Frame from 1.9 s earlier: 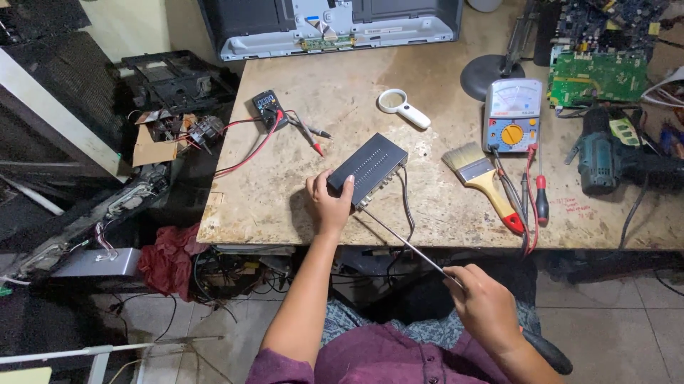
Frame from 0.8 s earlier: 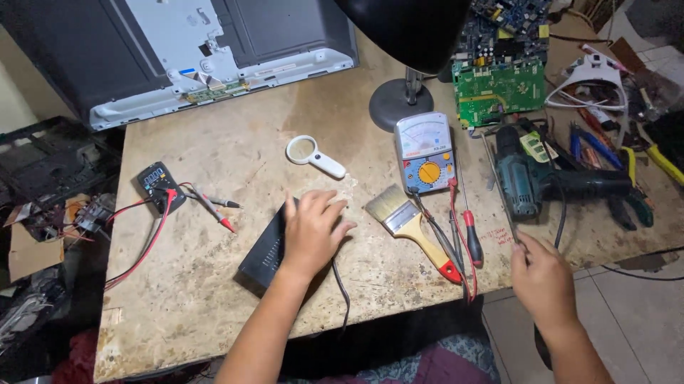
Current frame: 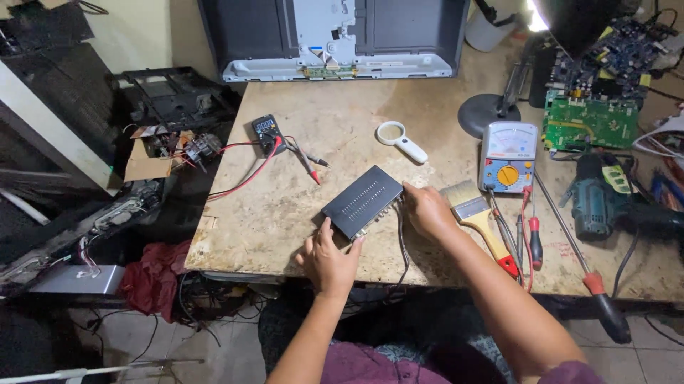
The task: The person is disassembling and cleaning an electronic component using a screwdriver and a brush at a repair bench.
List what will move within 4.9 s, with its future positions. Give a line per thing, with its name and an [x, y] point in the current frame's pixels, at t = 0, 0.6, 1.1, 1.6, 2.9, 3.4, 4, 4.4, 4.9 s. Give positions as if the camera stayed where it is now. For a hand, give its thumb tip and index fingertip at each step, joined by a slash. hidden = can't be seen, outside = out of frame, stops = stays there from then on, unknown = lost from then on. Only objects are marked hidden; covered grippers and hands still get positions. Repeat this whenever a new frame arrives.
black vented metal cover: [362, 201] [367, 228] [370, 234] [370, 235] [364, 152] stops
metal chassis with green circuit board: [373, 214] [370, 243] [372, 247] [371, 254] [368, 244] [368, 247] [370, 247] stops
left hand: [360, 243]/[328, 219] [337, 258]/[327, 236] [336, 263]/[332, 246] [333, 257]/[327, 243] [333, 164]/[329, 161] [330, 236]/[316, 222] [339, 265]/[333, 260] [341, 261]/[335, 261] [337, 269]/[324, 251]
right hand: [413, 208]/[407, 187] [410, 245]/[414, 236] [415, 253]/[416, 242] [415, 250]/[416, 238] [398, 177]/[397, 163] [419, 250]/[417, 240] [414, 261]/[412, 254] [417, 259]/[413, 251] [419, 263]/[414, 257]

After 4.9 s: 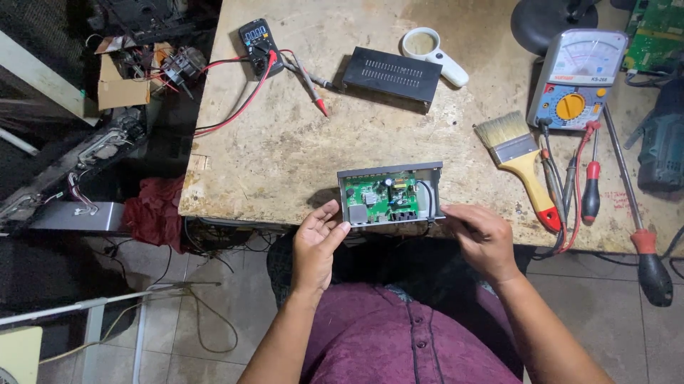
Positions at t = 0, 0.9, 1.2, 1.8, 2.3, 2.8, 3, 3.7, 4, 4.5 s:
metal chassis with green circuit board: [390, 196] [385, 203] [384, 204] [384, 198] [390, 195] [390, 196] [389, 196] [382, 180] [382, 179] [378, 184]
left hand: [349, 224]/[334, 202] [350, 203]/[340, 204] [343, 201]/[342, 203] [339, 204]/[335, 186] [348, 221]/[339, 181] [346, 223]/[338, 183] [346, 223]/[337, 183] [348, 209]/[332, 177] [352, 210]/[331, 176] [361, 220]/[324, 171]
right hand: [445, 219]/[441, 212] [442, 219]/[435, 215] [442, 218]/[435, 214] [443, 217]/[439, 210] [440, 219]/[436, 215] [439, 223]/[436, 217] [439, 222]/[436, 216] [442, 196]/[439, 187] [442, 192]/[442, 181] [640, 269]/[673, 256]

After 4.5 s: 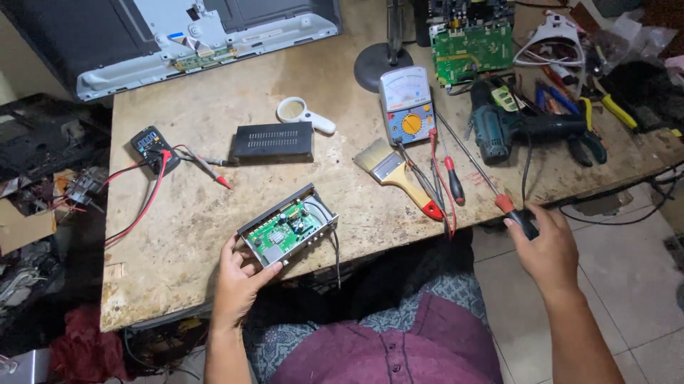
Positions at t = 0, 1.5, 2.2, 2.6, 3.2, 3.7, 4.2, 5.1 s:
long screwdriver with orange and black handle: [493, 187] [494, 194] [518, 180] [519, 184] [497, 257] [449, 291] stops
small red and black screwdriver: [452, 174] [452, 174] [452, 174] [484, 175] stops
left hand: [277, 266]/[236, 235] [444, 217]/[431, 192] [461, 214]/[454, 195] [470, 176]/[488, 151] [413, 217]/[407, 205] [324, 235]/[307, 221] [320, 234]/[307, 221] [304, 230]/[309, 220]
right hand: [509, 224]/[526, 205] [504, 232]/[516, 214] [533, 223]/[545, 203] [527, 221]/[544, 203] [517, 287]/[518, 266] [495, 322]/[487, 302] [487, 317]/[481, 301] [503, 305]/[482, 313]

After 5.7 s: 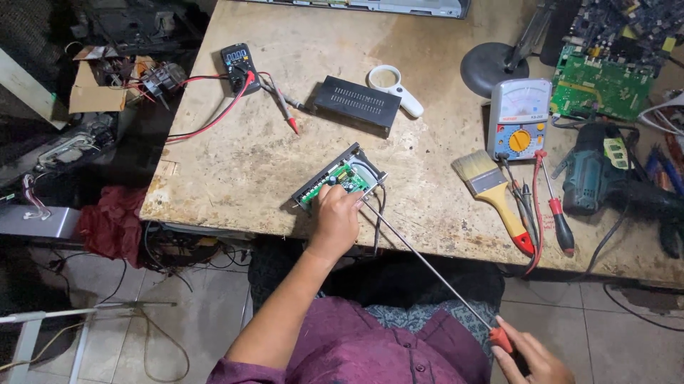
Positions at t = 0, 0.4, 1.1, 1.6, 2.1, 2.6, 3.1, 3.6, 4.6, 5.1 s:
long screwdriver with orange and black handle: [468, 307] [476, 297] [471, 294] [467, 289] [479, 292] [498, 286] [569, 213] [547, 191] [552, 232] [552, 232]
left hand: [357, 202]/[363, 192] [357, 204]/[363, 195] [358, 204]/[364, 200] [359, 206]/[363, 200] [367, 204]/[374, 183] [404, 179]/[412, 178] [414, 158]/[417, 145] [302, 194]/[291, 180] [295, 201]/[295, 194] [295, 200]/[294, 192]
right hand: [495, 345]/[495, 321] [491, 327]/[493, 298] [475, 307]/[476, 295] [460, 299]/[464, 279] [475, 302]/[476, 290] [493, 291]/[494, 282] [573, 219]/[571, 208] [539, 198]/[544, 184] [373, 187]/[387, 173] [377, 190]/[386, 174]

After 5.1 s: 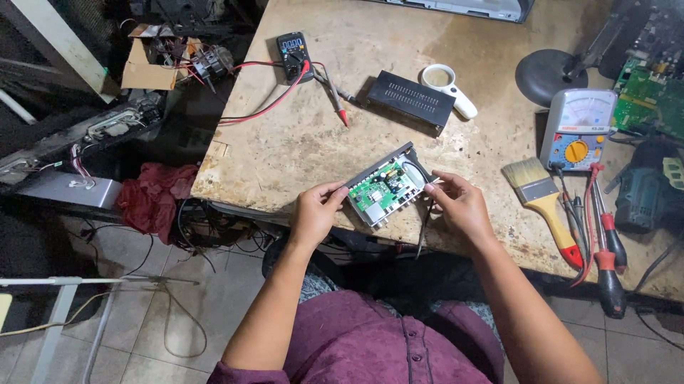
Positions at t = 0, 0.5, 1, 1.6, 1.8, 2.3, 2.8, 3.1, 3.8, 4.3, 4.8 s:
metal chassis with green circuit board: [387, 187] [392, 184] [370, 189] [361, 189] [378, 190] [381, 186] stops
teal electric drill: [648, 196] [648, 196] [648, 196] [648, 196] [648, 196] [648, 196] [649, 204] [641, 206] [644, 266] [653, 266] [653, 266]
left hand: [346, 190]/[345, 182] [354, 186]/[347, 173] [330, 171]/[323, 170] [339, 160]/[331, 157] [359, 162]/[347, 151] outside unknown
right hand: [427, 187]/[436, 172] [435, 186]/[439, 173] [418, 219]/[418, 204] [590, 237]/[594, 224] [679, 265]/[679, 254] outside outside [683, 240]/outside outside [679, 230]/outside [662, 223]/[652, 218]

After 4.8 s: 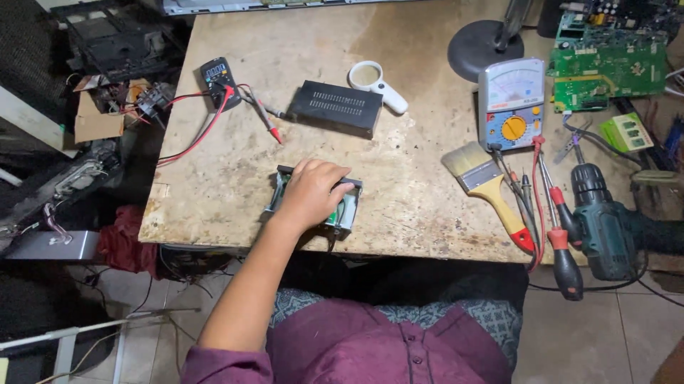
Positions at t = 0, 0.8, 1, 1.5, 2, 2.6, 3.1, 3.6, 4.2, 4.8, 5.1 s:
metal chassis with green circuit board: [315, 201] [311, 196] [308, 197] [312, 194] [315, 195] [315, 196] [317, 200] [306, 200] [289, 189] [321, 188] [318, 185]
small yellow-tipped tester screwdriver: hidden [361, 198] [359, 193] [358, 194] [353, 194] [365, 186] [374, 191] [361, 186] [345, 209] [369, 177] [364, 157]
left hand: [350, 186]/[349, 171] [339, 172]/[337, 169] [346, 166]/[346, 174] [351, 163]/[348, 179] [357, 164]/[353, 183] [360, 160]/[354, 182] [358, 163]/[353, 174] [264, 173]/[265, 177] [245, 160]/[255, 146] [300, 186]/[289, 169] [318, 169]/[305, 155]
right hand: [585, 198]/[581, 192] [356, 205]/[352, 189] [357, 200]/[352, 187] [357, 203]/[355, 187] [352, 199]/[351, 181] [364, 189]/[357, 178] [351, 196]/[354, 187] [343, 194]/[342, 194] [318, 216]/[322, 222] [349, 187]/[353, 180] [364, 172]/[356, 138]

